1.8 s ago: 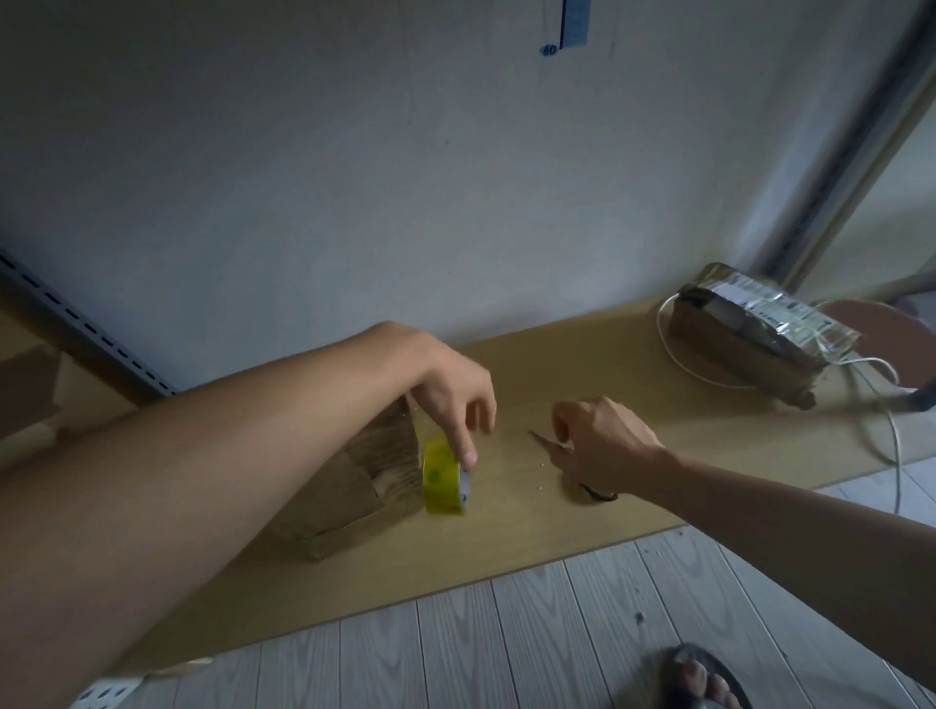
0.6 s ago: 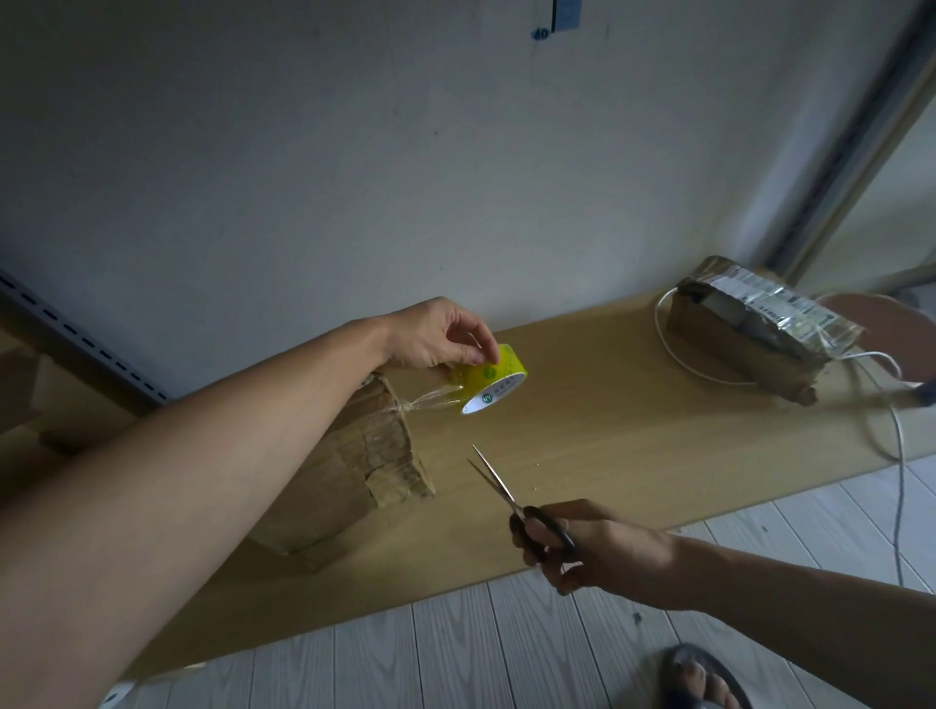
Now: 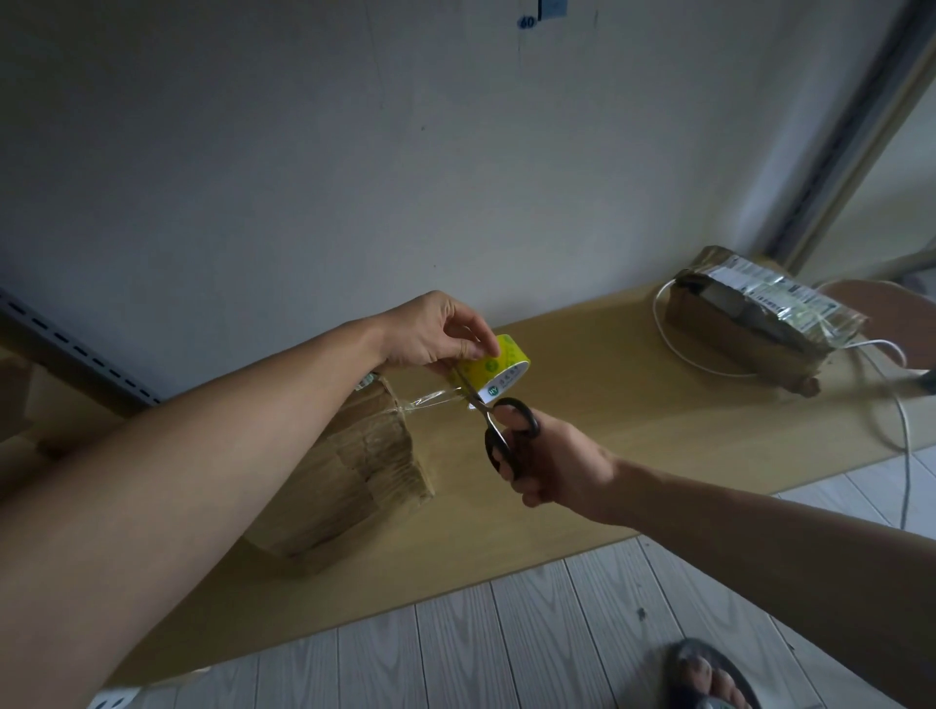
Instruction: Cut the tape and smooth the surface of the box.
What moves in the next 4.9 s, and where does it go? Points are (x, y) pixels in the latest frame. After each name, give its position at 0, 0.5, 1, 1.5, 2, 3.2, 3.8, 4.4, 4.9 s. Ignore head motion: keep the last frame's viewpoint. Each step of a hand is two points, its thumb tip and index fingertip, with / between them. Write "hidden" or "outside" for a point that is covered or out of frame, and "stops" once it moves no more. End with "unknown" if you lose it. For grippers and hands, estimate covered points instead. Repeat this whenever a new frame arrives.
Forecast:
yellow tape roll: (496, 368) (487, 340) (489, 359) (517, 379) (571, 401) stops
black-handled scissors: (494, 422) (488, 425) (544, 450) (536, 446) stops
taped brown cardboard box: (347, 472) (347, 472) (347, 472) (347, 472) (311, 465) (299, 467) stops
left hand: (484, 351)/(499, 349) (476, 328)/(488, 322) (479, 344)/(478, 330) (469, 298)/(461, 298) (387, 466)/(383, 364) (367, 442)/(365, 367) (368, 424)/(356, 375) (356, 440)/(356, 368) (364, 460)/(331, 334)
right hand: (492, 416)/(500, 460) (494, 435)/(515, 459) (554, 451)/(567, 449) (550, 349)/(546, 346) (490, 354)/(501, 375) (441, 383)/(451, 398) (382, 414)/(387, 441) (339, 368)/(335, 382) (367, 356)/(340, 374)

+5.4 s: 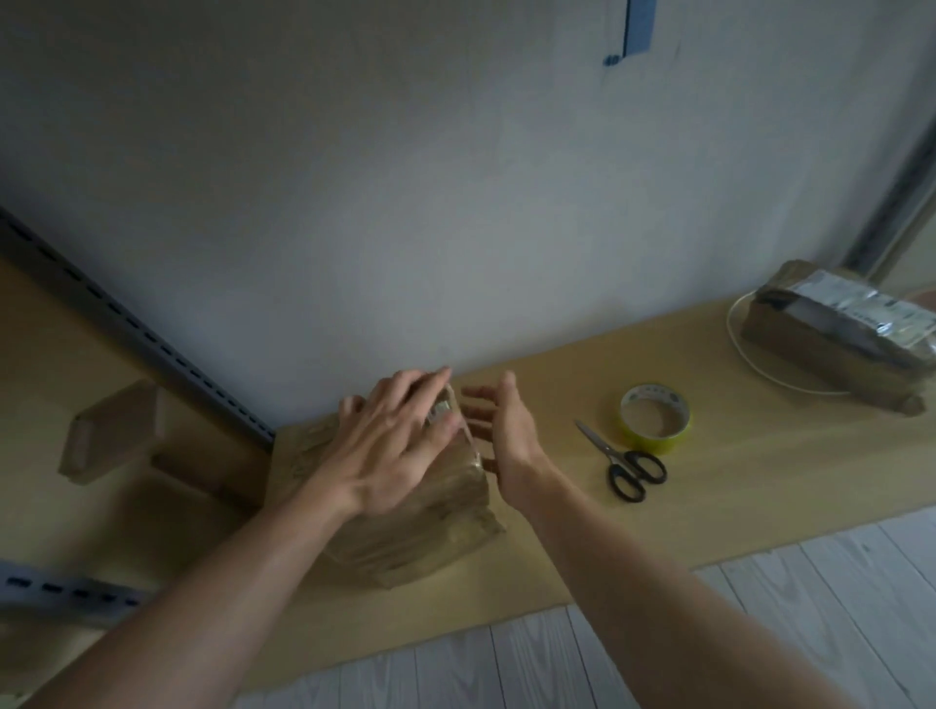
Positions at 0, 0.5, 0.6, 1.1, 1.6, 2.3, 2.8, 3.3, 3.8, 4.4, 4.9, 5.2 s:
taped brown cardboard box: (398, 487) (394, 502) (395, 503) (401, 522) (397, 510) (463, 513) (506, 526) (508, 506) (479, 432) (436, 426) (427, 401) (427, 386)
left hand: (463, 426)/(447, 365) (414, 388)/(400, 360) (411, 397)/(392, 375) (358, 402)/(357, 423) (345, 372)/(345, 415) (367, 473)/(419, 498) (469, 478)/(439, 475) (474, 467)/(481, 488) (366, 393)/(408, 401) (378, 393)/(397, 390) (350, 386)/(381, 386) (356, 383)/(340, 360)
right hand: (499, 375)/(452, 395) (486, 388)/(450, 411) (473, 379)/(453, 419) (380, 388)/(410, 390) (389, 358)/(417, 379) (407, 522)/(385, 455) (474, 530)/(479, 448) (496, 458)/(551, 422) (506, 379)/(530, 349) (424, 365)/(477, 324) (474, 357)/(466, 334) (460, 323)/(493, 335)

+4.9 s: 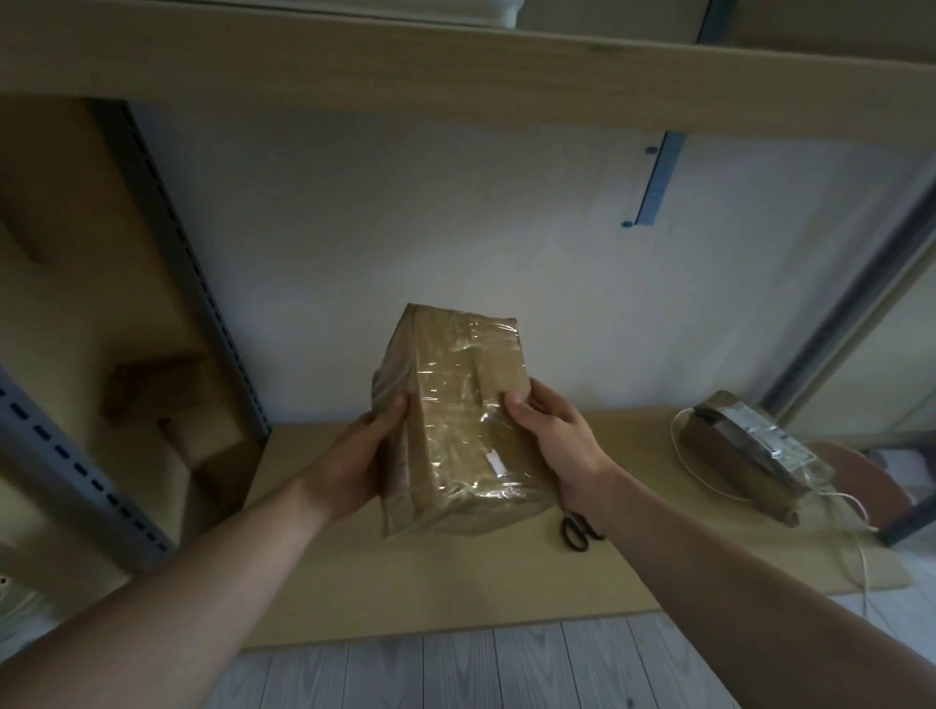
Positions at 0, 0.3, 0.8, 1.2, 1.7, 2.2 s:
taped brown cardboard box: (461, 421) (466, 409) (471, 407) (456, 470) stops
left hand: (415, 395)/(419, 404) (420, 394)/(398, 376) (424, 393)/(424, 354) (449, 513)/(417, 441) (434, 533)/(397, 438) (435, 537)/(391, 442)
right hand: (507, 396)/(502, 380) (511, 370)/(518, 386) (510, 411)/(528, 382) (483, 542)/(498, 444) (467, 521)/(489, 448) (474, 530)/(492, 452)

